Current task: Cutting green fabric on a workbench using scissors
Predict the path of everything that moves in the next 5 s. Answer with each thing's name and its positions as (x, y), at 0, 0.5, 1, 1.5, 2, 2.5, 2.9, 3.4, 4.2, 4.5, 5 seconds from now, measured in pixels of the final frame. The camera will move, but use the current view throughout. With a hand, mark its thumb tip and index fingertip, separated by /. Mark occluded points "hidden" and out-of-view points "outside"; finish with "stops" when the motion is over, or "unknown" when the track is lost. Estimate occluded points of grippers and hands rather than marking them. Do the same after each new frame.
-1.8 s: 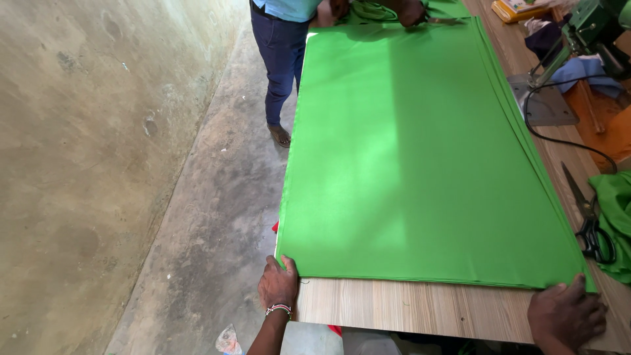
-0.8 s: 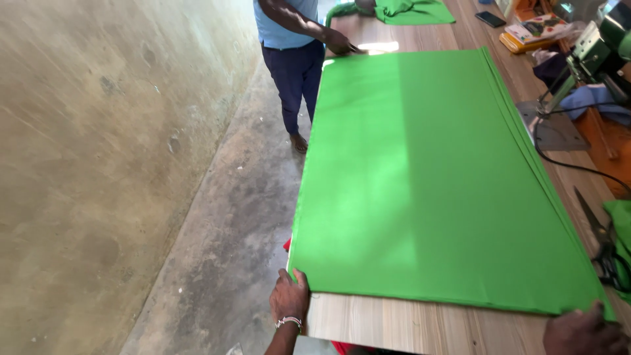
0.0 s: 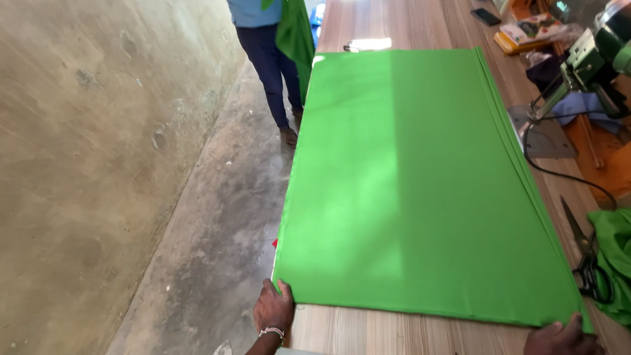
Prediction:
long green fabric sheet: (295, 35) (295, 35) (295, 35) (164, 245) (118, 256) (28, 304) outside outside (97, 260) (113, 247) (103, 234)
left hand: (280, 282)/(275, 290) (281, 283)/(275, 289) (249, 302)/(255, 306) (184, 228)/(196, 225) outside/(188, 344) outside/(98, 347) outside/(1, 326) (71, 316)/(75, 311) (198, 265)/(196, 271) (202, 260)/(218, 258) (185, 257)/(193, 252)
right hand: (563, 324)/(577, 316) (544, 334)/(586, 338) (324, 317)/(349, 306) (216, 219)/(220, 215) (227, 282)/(233, 270) outside outside outside outside outside/(212, 345) (241, 310)/(240, 314)

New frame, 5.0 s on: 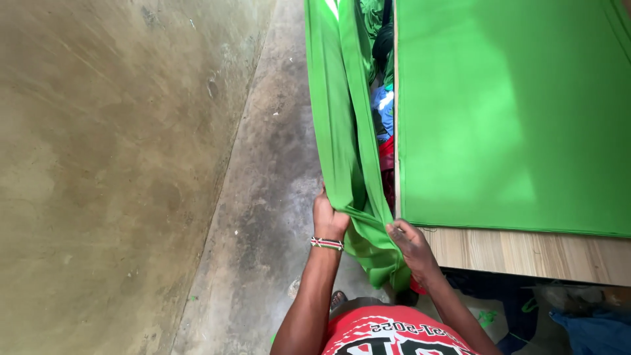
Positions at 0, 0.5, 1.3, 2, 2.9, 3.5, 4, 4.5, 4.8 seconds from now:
long green fabric sheet: (343, 133) (345, 138) (372, 152) (360, 150) (351, 154) (345, 153) (347, 155) (341, 151) (301, 160)
left hand: (327, 182)/(335, 176) (310, 222)/(306, 212) (368, 188)/(369, 188) (369, 222)/(367, 215) (367, 229)/(372, 231) (362, 239)/(368, 236) (357, 242)/(366, 236) (350, 240)/(355, 257) (307, 215)/(313, 217)
right hand: (395, 227)/(391, 230) (449, 198)/(448, 192) (432, 226)/(431, 217) (398, 239)/(398, 235) (379, 244)/(380, 239) (372, 249)/(367, 246) (367, 255)/(370, 262) (379, 249)/(360, 247) (358, 239)/(353, 237)

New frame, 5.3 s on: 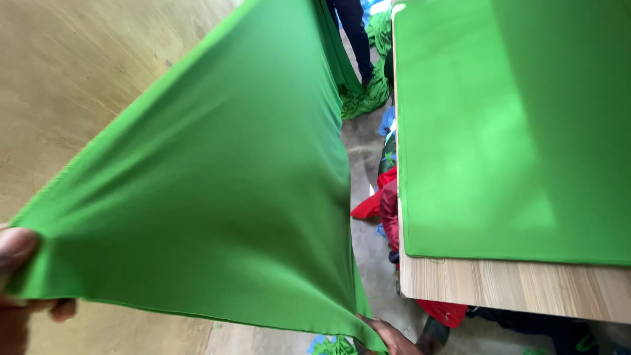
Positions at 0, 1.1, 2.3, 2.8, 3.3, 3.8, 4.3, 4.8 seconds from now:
long green fabric sheet: (242, 187) (307, 182) (346, 164) (340, 164) (350, 172) stops
left hand: (31, 232)/(40, 266) (296, 285)/(302, 289) (337, 240)/(337, 238) (315, 247)/(319, 248) (318, 272)/(323, 272) (316, 280)/(321, 285) (316, 292)/(317, 276) (310, 300)/(314, 293)
right hand: (391, 322)/(361, 307) (304, 289)/(305, 272) (337, 257)/(342, 257) (345, 249)/(353, 246) (328, 281)/(332, 281) (328, 298)/(340, 304) (325, 305)/(334, 311) (326, 301)/(330, 308)

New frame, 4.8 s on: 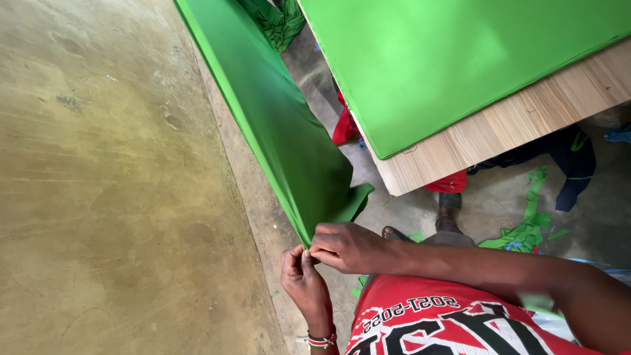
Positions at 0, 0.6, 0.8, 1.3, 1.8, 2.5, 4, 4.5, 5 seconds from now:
long green fabric sheet: (276, 123) (278, 124) (279, 132) (278, 132) (280, 134) (290, 136) (111, 191) (257, 110) outside
left hand: (306, 253)/(307, 246) (306, 261)/(288, 244) (303, 264)/(305, 253) (303, 269)/(303, 255) (302, 270)/(301, 260) (307, 271)/(308, 258) unknown
right hand: (314, 251)/(320, 255) (309, 262)/(313, 262) (309, 261)/(324, 262) (312, 271)/(329, 271) (311, 272)/(329, 271) (322, 275)/(332, 278) (359, 225)/(353, 222) (487, 115)/(494, 112) outside

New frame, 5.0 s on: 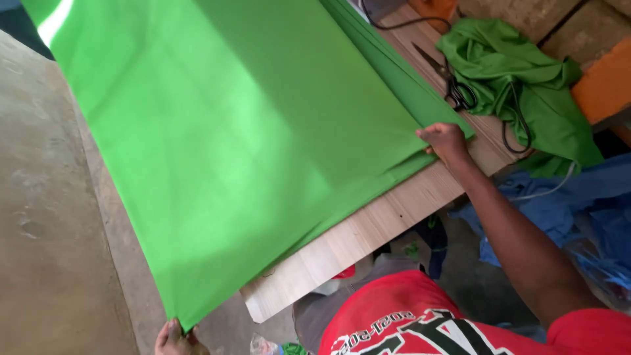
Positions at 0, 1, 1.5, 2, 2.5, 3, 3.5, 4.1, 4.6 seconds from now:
long green fabric sheet: (232, 133) (298, 107) (321, 140) (328, 152) (319, 142) (318, 138) (253, 119) stops
left hand: (176, 318)/(172, 318) (233, 259)/(230, 262) (239, 268)/(236, 271) (239, 272)/(237, 277) (242, 276)/(237, 280) (241, 278)/(238, 280) (276, 203)/(254, 199) (362, 183)/(339, 162) (364, 183)/(341, 162)
right hand: (419, 133)/(425, 136) (460, 119)/(468, 119) (477, 131)/(482, 128) unknown

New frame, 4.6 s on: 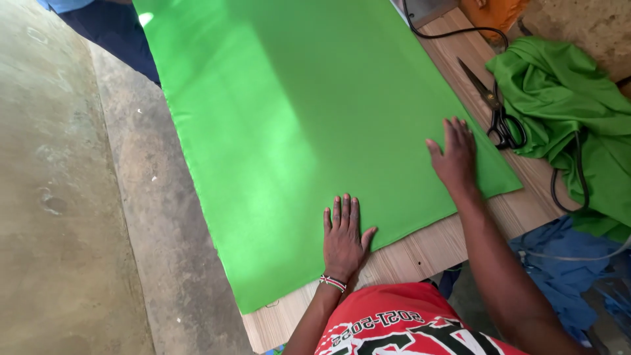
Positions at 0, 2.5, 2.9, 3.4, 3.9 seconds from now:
left hand: (378, 229)/(356, 200) (204, 82)/(203, 51) (237, 111)/(230, 80) unknown

